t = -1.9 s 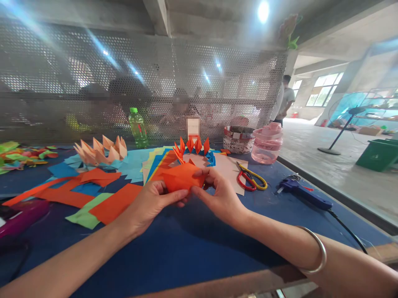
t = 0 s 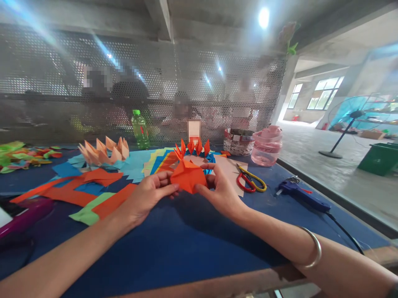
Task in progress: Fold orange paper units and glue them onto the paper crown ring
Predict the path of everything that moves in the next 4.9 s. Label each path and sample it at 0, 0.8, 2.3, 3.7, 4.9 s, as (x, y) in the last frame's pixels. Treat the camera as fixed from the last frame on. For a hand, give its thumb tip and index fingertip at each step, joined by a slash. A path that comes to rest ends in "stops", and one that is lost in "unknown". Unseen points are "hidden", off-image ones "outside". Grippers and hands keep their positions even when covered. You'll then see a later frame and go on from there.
left hand: (184, 185)/(183, 179) (183, 185)/(183, 182) (194, 195)/(190, 194) (192, 195)/(193, 189) (194, 195)/(185, 202)
right hand: (197, 187)/(200, 170) (195, 193)/(185, 186) (194, 186)/(200, 192) (191, 189)/(200, 171) (192, 187)/(197, 172)

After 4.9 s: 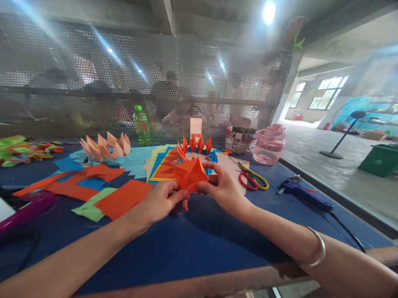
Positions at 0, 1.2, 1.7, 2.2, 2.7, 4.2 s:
folded orange paper unit: (190, 175) (189, 214) (192, 214) (193, 214) (194, 211) (194, 215)
left hand: (196, 191)/(187, 199) (176, 222)/(190, 224) (179, 225)/(191, 227) (188, 221)/(191, 228) (191, 219)/(198, 222) (189, 216)/(194, 214)
right hand: (195, 183)/(200, 168) (203, 197)/(194, 189) (204, 222)/(205, 232) (205, 224)/(209, 229) (206, 220)/(209, 227) (210, 219)/(207, 217)

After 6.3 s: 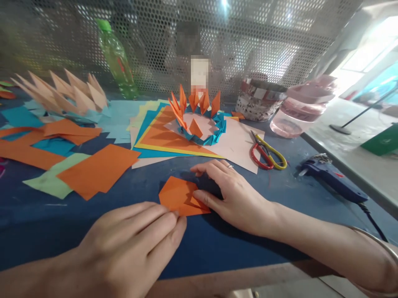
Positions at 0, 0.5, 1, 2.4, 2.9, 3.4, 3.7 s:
folded orange paper unit: (183, 198) (179, 205) (188, 218) (186, 222) (188, 225) (186, 225) (186, 222)
right hand: (199, 191)/(192, 173) (183, 190)/(174, 194) (201, 204)/(184, 209) (202, 211)/(185, 219) (207, 251)/(199, 245) (195, 237)/(192, 234) (191, 227)/(194, 228)

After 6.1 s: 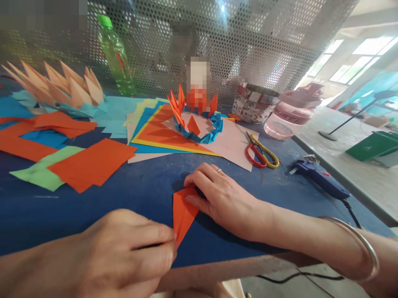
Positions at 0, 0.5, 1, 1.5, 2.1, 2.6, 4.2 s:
folded orange paper unit: (184, 212) (185, 209) (187, 218) (189, 215) (189, 199) (188, 201) (186, 206)
right hand: (187, 197)/(186, 190) (193, 198)/(190, 186) (196, 198)/(192, 199) (205, 183)/(199, 177) (206, 194)/(204, 207) (192, 216)/(198, 207) (197, 209)/(200, 215)

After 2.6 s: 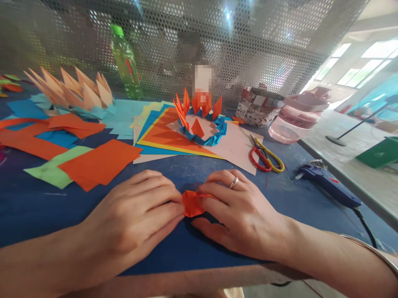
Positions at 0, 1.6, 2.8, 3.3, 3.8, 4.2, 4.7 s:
right hand: (196, 218)/(202, 210) (200, 211)/(203, 218) (200, 207)/(198, 209) (198, 208)/(197, 209) (204, 206)/(196, 210) (204, 210)/(199, 205) (203, 208)/(200, 207)

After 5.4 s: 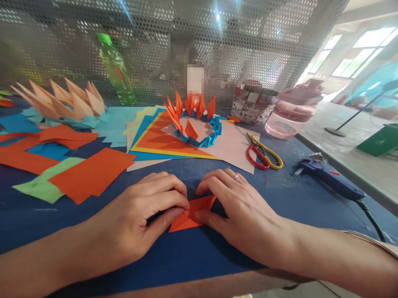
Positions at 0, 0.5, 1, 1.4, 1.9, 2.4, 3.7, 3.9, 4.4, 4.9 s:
folded orange paper unit: (192, 213) (194, 214) (188, 194) (187, 210) (189, 215) (190, 215) (186, 212) (186, 211) (180, 210) (185, 213)
left hand: (180, 207)/(189, 214) (180, 215)/(191, 224) (171, 201)/(190, 197) (178, 216)/(182, 219) (178, 223)/(190, 222) (182, 220)/(192, 224) (185, 207)/(178, 224) (184, 209)/(181, 219) (182, 209)/(194, 200) (186, 212)/(192, 213)
right hand: (197, 211)/(200, 199) (198, 210)/(202, 200) (207, 203)/(204, 193) (193, 219)/(199, 214) (194, 222)/(205, 227) (199, 219)/(204, 220) (202, 211)/(209, 214) (203, 210)/(208, 209) stops

